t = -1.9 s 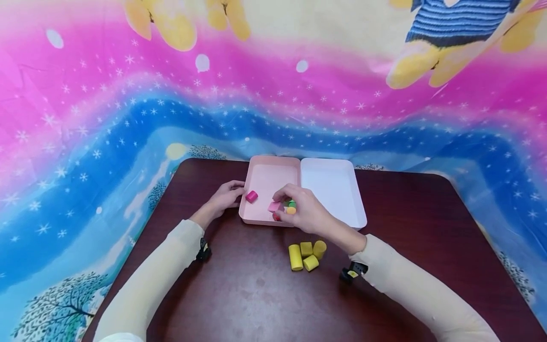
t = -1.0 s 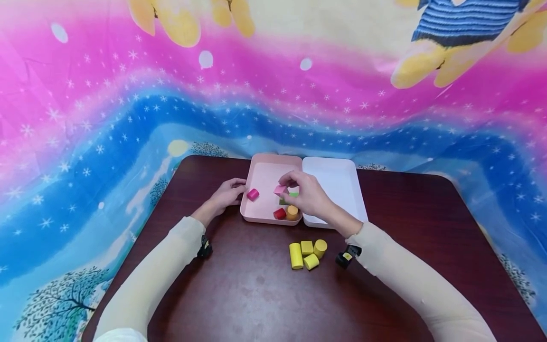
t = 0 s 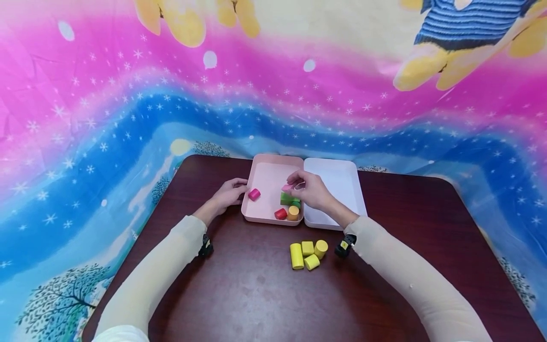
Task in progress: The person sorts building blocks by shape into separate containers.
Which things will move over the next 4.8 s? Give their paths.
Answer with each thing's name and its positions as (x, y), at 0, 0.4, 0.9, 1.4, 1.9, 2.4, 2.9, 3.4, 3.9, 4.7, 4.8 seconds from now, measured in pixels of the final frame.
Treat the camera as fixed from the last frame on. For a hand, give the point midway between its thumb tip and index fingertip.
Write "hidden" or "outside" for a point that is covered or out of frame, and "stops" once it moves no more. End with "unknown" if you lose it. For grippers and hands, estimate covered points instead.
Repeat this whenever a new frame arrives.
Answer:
light pink block: (287, 189) (288, 196) (291, 201) stops
right hand: (290, 187) (290, 190) (295, 190) (303, 189) (314, 191) (326, 194) (341, 192) (353, 194) (363, 189) (370, 187) (370, 188)

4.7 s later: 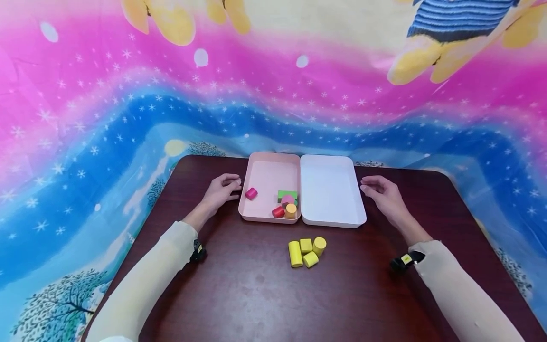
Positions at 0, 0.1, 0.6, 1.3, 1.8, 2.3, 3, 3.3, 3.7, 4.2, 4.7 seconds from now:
left hand: (241, 179) (240, 177) (245, 172) (277, 186) (297, 207) (311, 223) (320, 238) (320, 239) (323, 240) (323, 245) (324, 247)

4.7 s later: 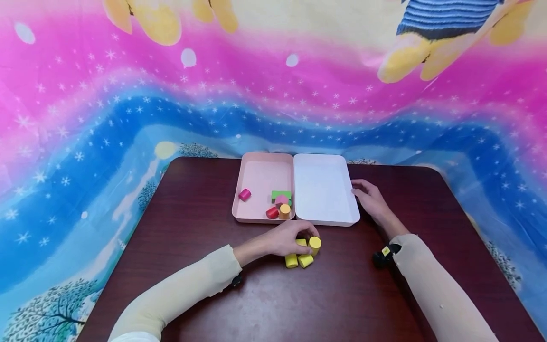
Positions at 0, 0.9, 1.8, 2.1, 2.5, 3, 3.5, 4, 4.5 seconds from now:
short yellow cylinder block: (315, 245) (316, 240) (311, 227) (313, 221) (313, 211) (309, 203) (307, 200) stops
left hand: (318, 247) (320, 242) (315, 229) (317, 224) (318, 213) (313, 204) (311, 201) stops

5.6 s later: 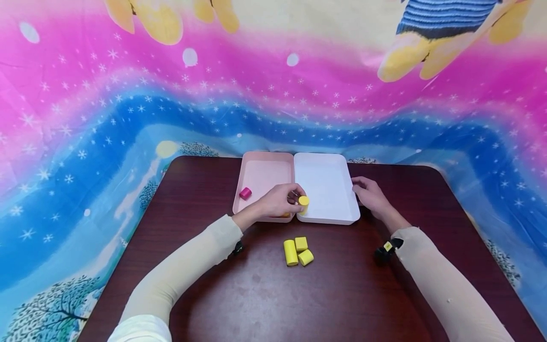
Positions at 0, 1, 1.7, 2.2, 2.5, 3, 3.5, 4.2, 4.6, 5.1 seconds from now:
left hand: (307, 205) (307, 203) (304, 207) (304, 211) (305, 219) (304, 230) (299, 235) (296, 246) stops

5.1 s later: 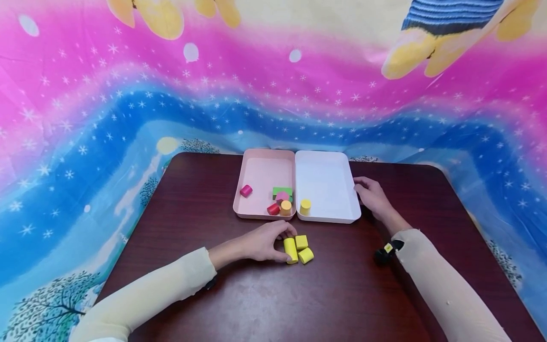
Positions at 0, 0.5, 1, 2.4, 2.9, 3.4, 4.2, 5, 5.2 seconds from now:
long yellow cylinder block: (291, 250) (291, 249) (291, 249) (293, 233) (302, 227) (311, 216) (315, 205) stops
left hand: (295, 248) (295, 247) (295, 250) (298, 233) (306, 228) (314, 216) (319, 205) stops

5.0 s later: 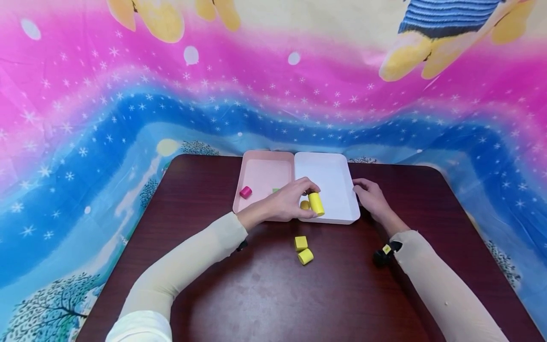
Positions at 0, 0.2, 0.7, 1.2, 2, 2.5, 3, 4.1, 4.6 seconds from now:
left hand: (320, 204) (321, 204) (322, 203) (321, 203) (321, 206) (321, 207) (321, 204) (315, 212) (312, 217)

